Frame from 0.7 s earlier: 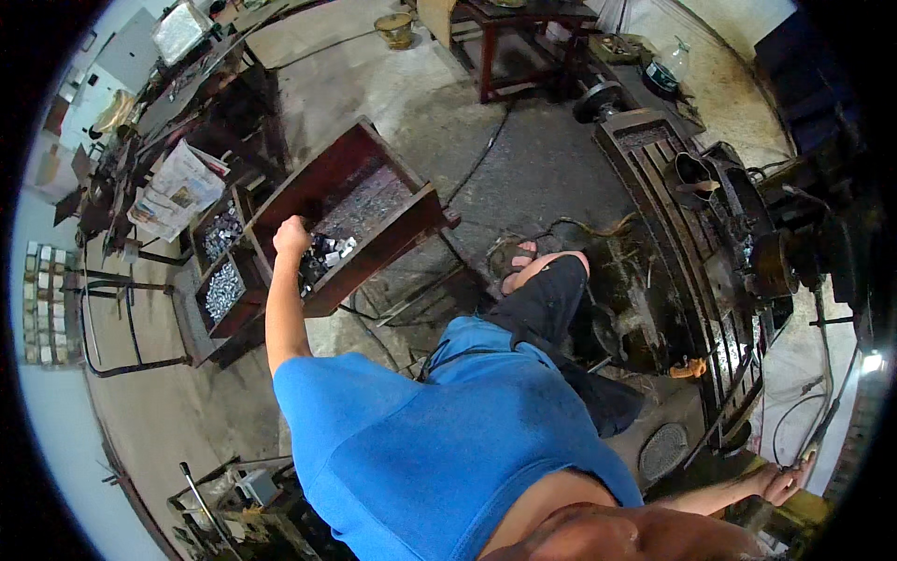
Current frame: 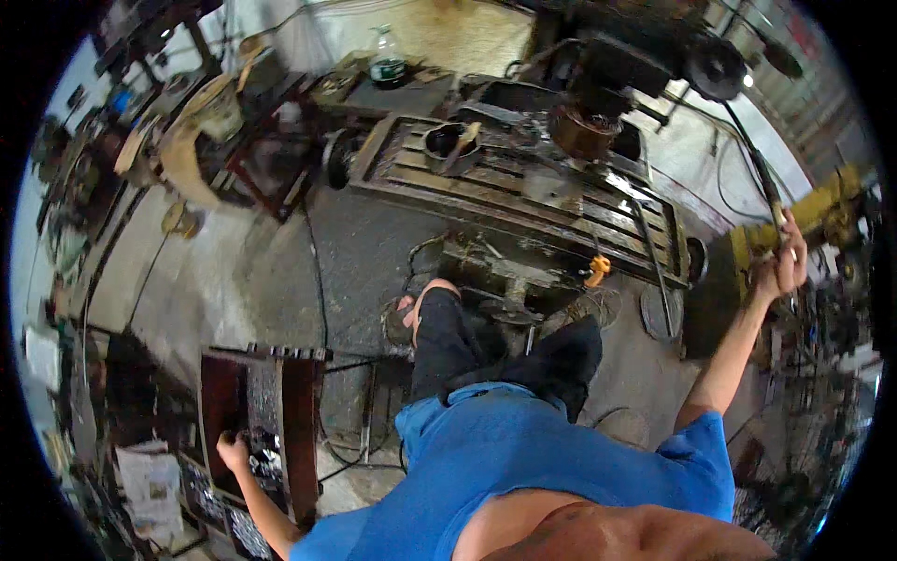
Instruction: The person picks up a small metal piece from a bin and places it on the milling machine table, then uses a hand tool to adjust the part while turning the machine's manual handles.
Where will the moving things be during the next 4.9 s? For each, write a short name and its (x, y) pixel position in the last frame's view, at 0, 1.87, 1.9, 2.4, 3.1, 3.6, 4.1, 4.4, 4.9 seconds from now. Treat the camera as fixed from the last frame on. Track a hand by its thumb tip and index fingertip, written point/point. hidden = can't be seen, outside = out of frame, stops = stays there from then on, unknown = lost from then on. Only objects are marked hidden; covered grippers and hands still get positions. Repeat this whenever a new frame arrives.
small dark metal piece: hidden (262, 267) (261, 274) (279, 258) (461, 221) (572, 171) (575, 180) (581, 170) (573, 159)
yellow-handled tool with metal shaft: (597, 268) (586, 256) (596, 258) (581, 189) (547, 260) (643, 215) (594, 258) (596, 269) (597, 270)
milling machine feed lever: (764, 175) hidden hidden hidden (730, 70) stops
left hand: (239, 431)/(234, 429) (254, 249)/(257, 253) (249, 257)/(254, 260) (259, 254)/(267, 257) (427, 211)/(432, 212) (553, 182)/(543, 170) (545, 187)/(546, 173) (553, 181)/(553, 170) (550, 173)/(544, 160)
right hand: (788, 242)/(787, 231) (584, 287)/(586, 282) (589, 285)/(591, 276) (584, 220)/(589, 221) (574, 292)/(581, 282) (645, 261)/(640, 252) (597, 280)/(597, 274) (606, 293)/(606, 281) (837, 179)/(841, 150)

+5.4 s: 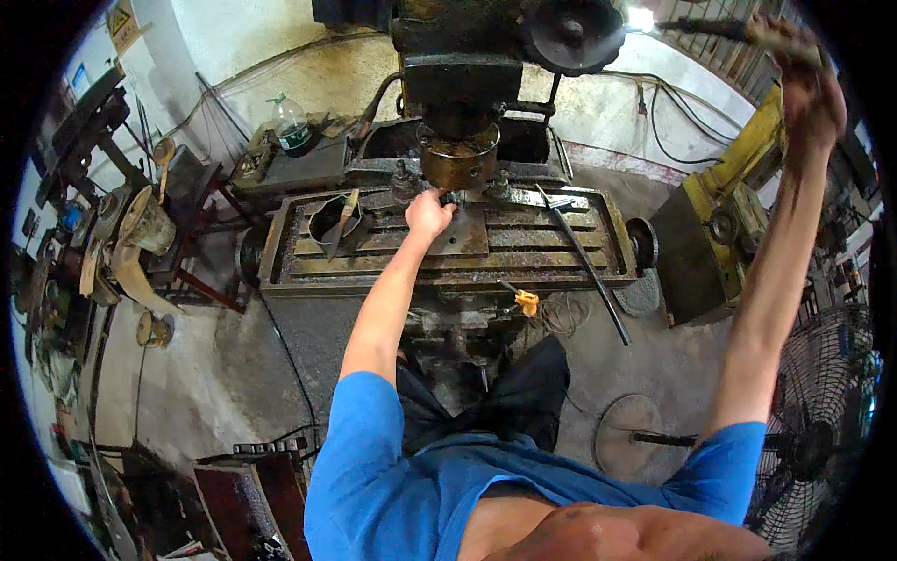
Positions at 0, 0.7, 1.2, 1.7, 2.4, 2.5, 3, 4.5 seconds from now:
milling machine feed lever: (722, 28) (691, 139) (598, 90) (607, 93) (674, 134) (674, 142) (683, 133) (663, 155)
wooden-handled oil brush: (343, 222) (343, 222) (343, 222) (343, 222) (343, 222) (343, 222) (338, 218) (449, 215)
left hand: (451, 207)/(440, 194) (452, 210)/(436, 208) (431, 200)/(418, 192) (439, 208)/(417, 199) (439, 213)/(427, 205) (421, 217)/(411, 200) (331, 236)/(323, 221) (429, 225)/(430, 219)

